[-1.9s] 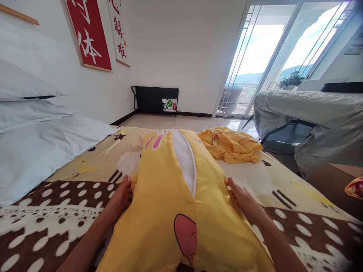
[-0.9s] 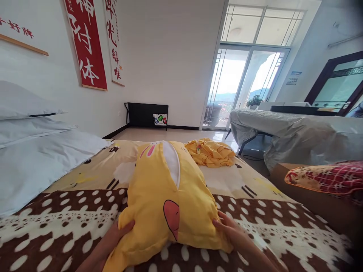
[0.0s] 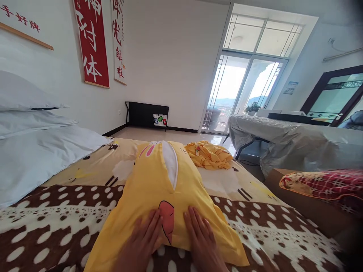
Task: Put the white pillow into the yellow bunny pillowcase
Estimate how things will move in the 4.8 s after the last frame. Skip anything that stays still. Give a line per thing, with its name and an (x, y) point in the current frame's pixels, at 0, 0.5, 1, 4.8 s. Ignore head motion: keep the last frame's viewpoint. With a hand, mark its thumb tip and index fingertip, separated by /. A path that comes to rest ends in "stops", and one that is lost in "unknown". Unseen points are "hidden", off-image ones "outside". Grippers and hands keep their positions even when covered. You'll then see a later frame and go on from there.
yellow bunny pillowcase: (164, 201) (165, 196) (164, 203) (176, 203)
left hand: (145, 239)/(161, 220) (144, 229)/(154, 223) (153, 255)/(151, 259) (137, 149)/(124, 148)
right hand: (197, 237)/(188, 214) (207, 226)/(191, 217) (199, 239)/(197, 239) (227, 164)/(232, 172)

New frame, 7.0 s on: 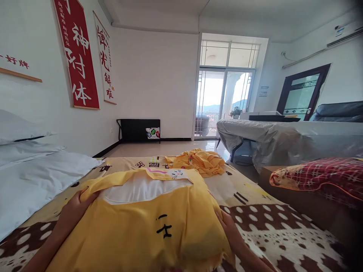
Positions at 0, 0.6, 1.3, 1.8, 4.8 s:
yellow bunny pillowcase: (147, 221) (142, 231) (136, 204) (134, 198) (131, 196)
white pillow: (139, 190) (136, 206) (171, 221) (169, 217) (140, 211)
left hand: (94, 188)/(86, 192) (73, 212)/(73, 208) (187, 189)/(186, 187) (183, 176)/(183, 182) (189, 194)/(194, 188)
right hand: (213, 210)/(208, 216) (229, 229)/(235, 236) (185, 181)/(184, 182) (188, 175)/(188, 172) (189, 182)/(184, 180)

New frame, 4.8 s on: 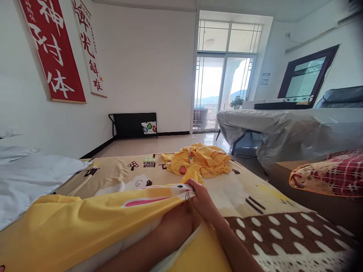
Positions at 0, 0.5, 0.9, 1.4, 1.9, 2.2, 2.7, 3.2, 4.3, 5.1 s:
yellow bunny pillowcase: (108, 224) (107, 226) (111, 230) (112, 228) (115, 225) (116, 225) (115, 226) (115, 224) stops
white pillow: (122, 246) (110, 255) (107, 258) (103, 261) (106, 256) (107, 256) (103, 257) (98, 260) hidden (103, 258)
left hand: (193, 213)/(198, 201) (197, 218)/(198, 208) unknown
right hand: (191, 196)/(185, 192) (196, 199)/(186, 195) (194, 196)/(187, 189) (196, 199)/(187, 191) (196, 196)/(187, 189) (197, 195)/(186, 188) (198, 195)/(188, 184) (199, 193)/(190, 185) (197, 193)/(189, 187) (196, 194)/(187, 188)

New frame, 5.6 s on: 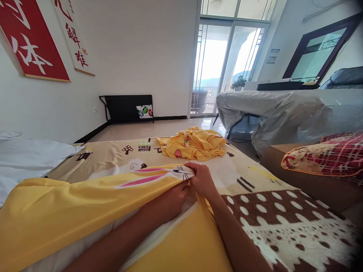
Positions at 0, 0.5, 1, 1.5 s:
left hand: (182, 193)/(193, 188) (183, 193)/(193, 185) (184, 193)/(194, 185) (180, 188)/(191, 177)

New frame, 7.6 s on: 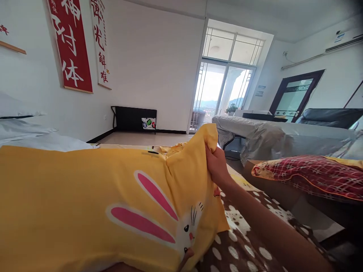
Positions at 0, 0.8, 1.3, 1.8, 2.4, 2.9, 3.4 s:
yellow bunny pillowcase: (119, 204) (138, 206) (114, 183) (119, 191) (119, 187) (119, 183) (128, 183)
right hand: (202, 145)/(202, 152) (225, 133)/(221, 144) (213, 128)/(213, 133) (188, 130)/(192, 140) (188, 186)/(187, 189) (191, 186)/(189, 189) unknown

